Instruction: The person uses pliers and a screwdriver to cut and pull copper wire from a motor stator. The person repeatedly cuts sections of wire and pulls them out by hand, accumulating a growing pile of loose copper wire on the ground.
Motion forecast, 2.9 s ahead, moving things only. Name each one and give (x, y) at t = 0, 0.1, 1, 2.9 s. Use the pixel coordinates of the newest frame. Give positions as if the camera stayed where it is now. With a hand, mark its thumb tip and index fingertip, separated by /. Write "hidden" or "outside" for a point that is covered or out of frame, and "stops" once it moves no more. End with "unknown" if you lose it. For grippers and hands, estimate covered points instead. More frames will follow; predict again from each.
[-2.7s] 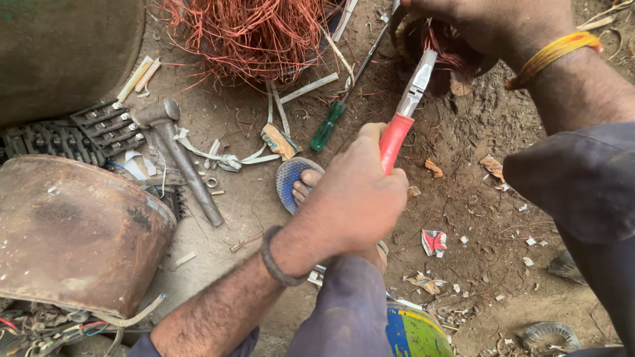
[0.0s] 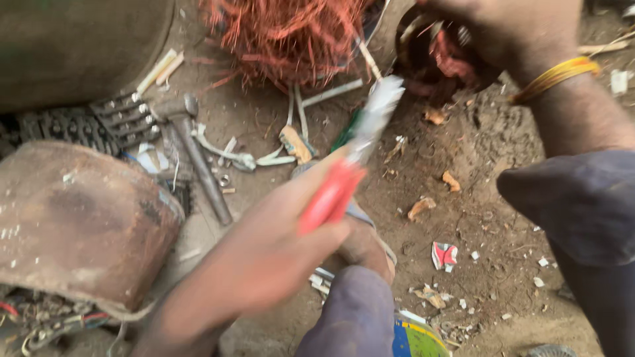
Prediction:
red-handled pliers: (349, 167) (374, 155) (395, 131) (278, 135)
motor stator with copper windings: (449, 48) (448, 49) (439, 62) (582, 19)
left hand: (332, 233)/(338, 164) (351, 217)/(356, 151) (399, 166)/(380, 160) (281, 209)/(284, 186)

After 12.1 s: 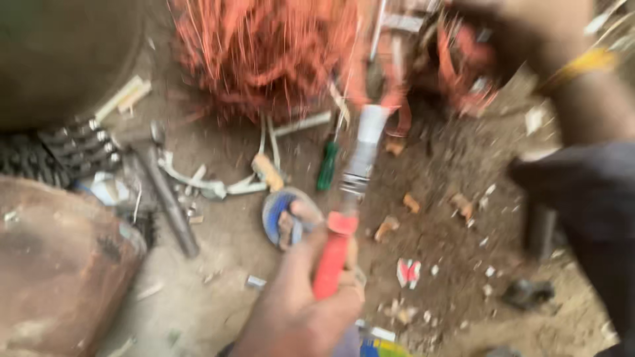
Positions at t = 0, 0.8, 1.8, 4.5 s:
red-handled pliers: (344, 216) (342, 195) stops
motor stator with copper windings: (464, 58) (462, 49) (454, 52) (451, 52)
left hand: (354, 276)/(350, 238) (311, 283)/(298, 216) (483, 238)/(437, 174) unknown
right hand: (461, 0)/(483, 2) (447, 10)/outside (434, 12)/outside outside

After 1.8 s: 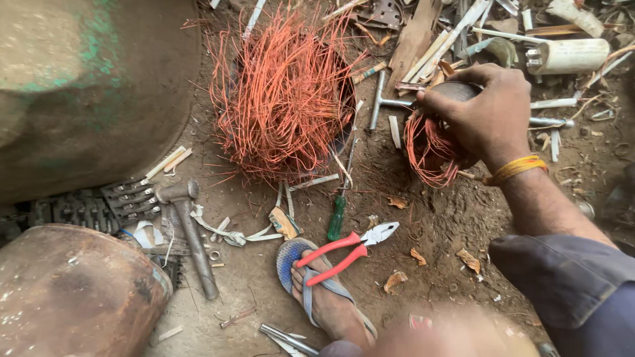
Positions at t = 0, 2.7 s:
right hand: (425, 95)/(454, 80) (454, 65)/(455, 82)

